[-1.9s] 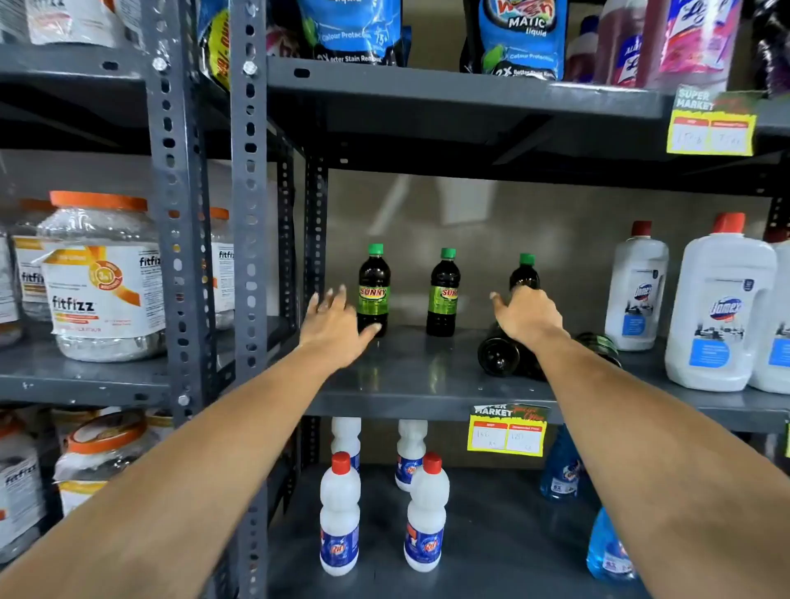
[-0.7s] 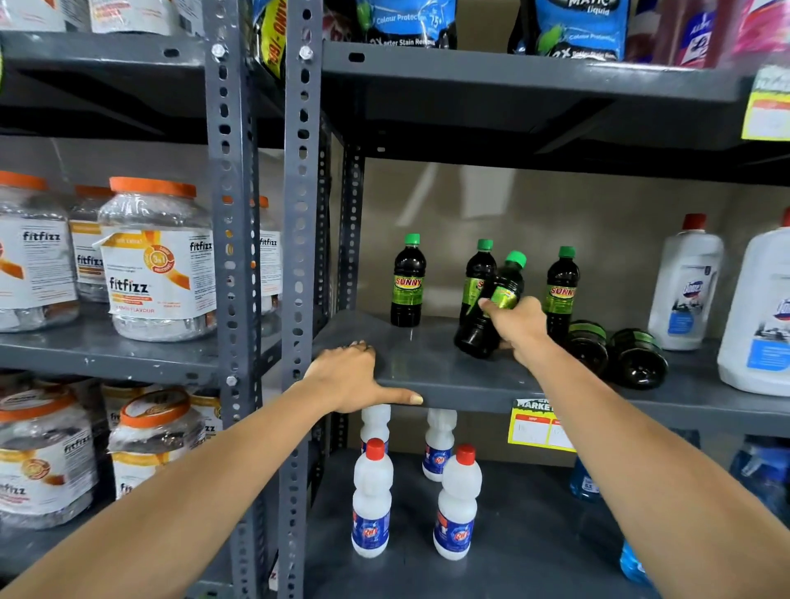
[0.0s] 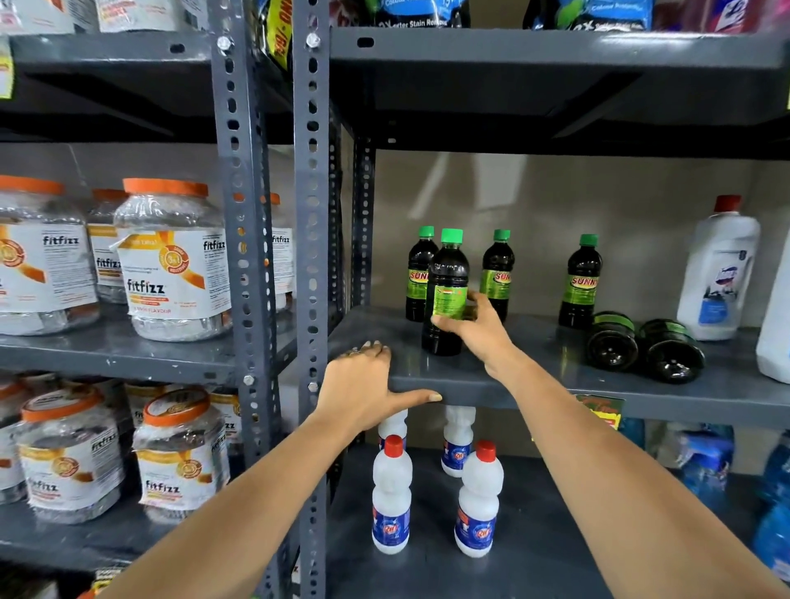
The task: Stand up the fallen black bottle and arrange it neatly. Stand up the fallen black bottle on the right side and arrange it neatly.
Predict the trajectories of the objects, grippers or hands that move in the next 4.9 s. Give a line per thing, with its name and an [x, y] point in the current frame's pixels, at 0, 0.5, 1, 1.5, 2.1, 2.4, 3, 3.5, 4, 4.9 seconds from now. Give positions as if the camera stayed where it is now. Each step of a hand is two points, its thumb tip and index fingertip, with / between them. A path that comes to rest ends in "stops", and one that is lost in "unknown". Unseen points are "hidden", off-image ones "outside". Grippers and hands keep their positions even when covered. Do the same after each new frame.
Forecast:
black bottle with green cap: [447, 294] [443, 293] [439, 293] [433, 293] [425, 293] stops
black bottle with green cap: [611, 341] [611, 341] [611, 341] [611, 341] [611, 341] [611, 341] [606, 341] [589, 327] [538, 297] [525, 296]
left hand: [437, 393]/[384, 354] [439, 393]/[383, 362] [438, 393]/[383, 359] [437, 392]/[383, 358] [440, 392]/[395, 367] [491, 414]/[452, 360] [526, 409]/[477, 352] [528, 409]/[477, 351] [530, 409]/[481, 343] [529, 408]/[481, 344]
right hand: [435, 318]/[458, 294] [430, 325]/[460, 296] [434, 328]/[443, 307] [429, 334]/[441, 310] [429, 304]/[449, 306] [548, 268]/[545, 284] [568, 320]/[612, 305] [568, 309]/[612, 284] [514, 318]/[563, 269] [522, 332]/[533, 303]

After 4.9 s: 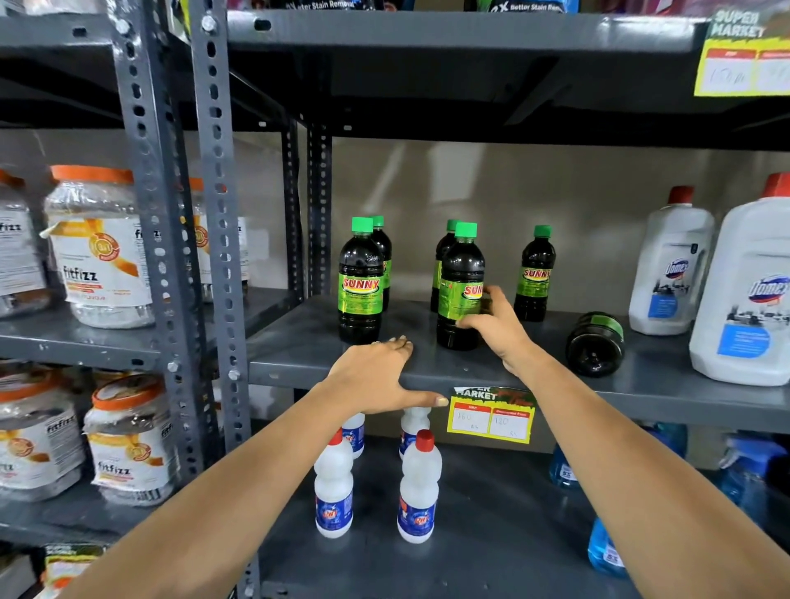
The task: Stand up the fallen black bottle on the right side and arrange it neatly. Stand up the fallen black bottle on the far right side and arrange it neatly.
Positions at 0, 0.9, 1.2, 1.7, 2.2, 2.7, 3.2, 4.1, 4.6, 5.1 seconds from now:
black bottle with green cap: [595, 343] [595, 343] [595, 343] [598, 345] [592, 307] [579, 297] [571, 296] [565, 295] [564, 296] [574, 301]
left hand: [443, 400]/[411, 335] [443, 400]/[411, 335] [445, 396]/[413, 341] [528, 406]/[495, 357] [529, 397]/[501, 347] [528, 395]/[504, 346] [530, 397]/[503, 347] [540, 369]/[500, 354] [478, 335]/[442, 315] [482, 345]/[445, 323]
right hand: [455, 324]/[472, 294] [442, 326]/[466, 298] [458, 292]/[482, 275] [572, 306]/[618, 325] [577, 293]/[618, 293] [565, 318]/[605, 271] [548, 324]/[586, 289] [545, 332]/[566, 306] [540, 338]/[561, 316] [550, 348]/[567, 322]

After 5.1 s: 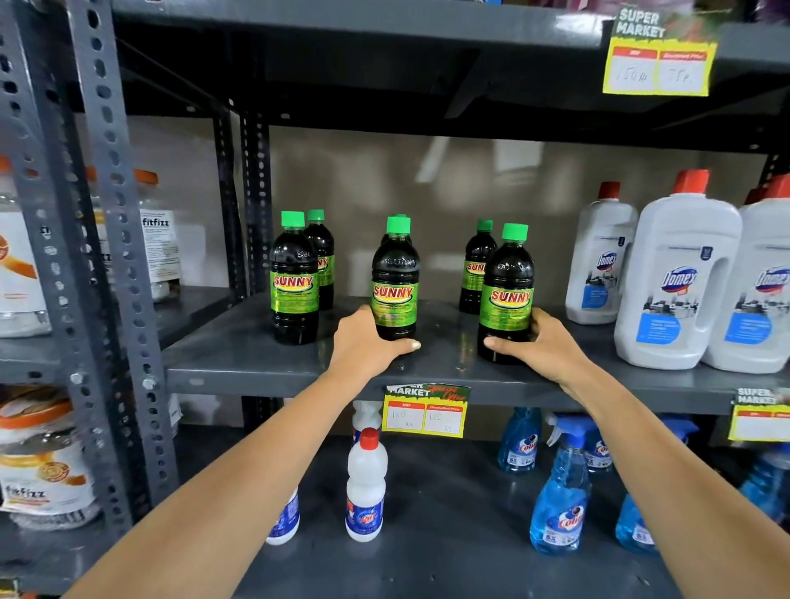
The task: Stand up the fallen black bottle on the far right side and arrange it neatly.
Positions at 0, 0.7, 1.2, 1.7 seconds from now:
left hand: [418, 342]/[383, 320] [270, 368]/[241, 330] [276, 401]/[240, 340] [275, 400]/[239, 336]
right hand: [484, 342]/[502, 315] [405, 317]/[402, 318] [267, 326]/[303, 304] [253, 334]/[294, 308]

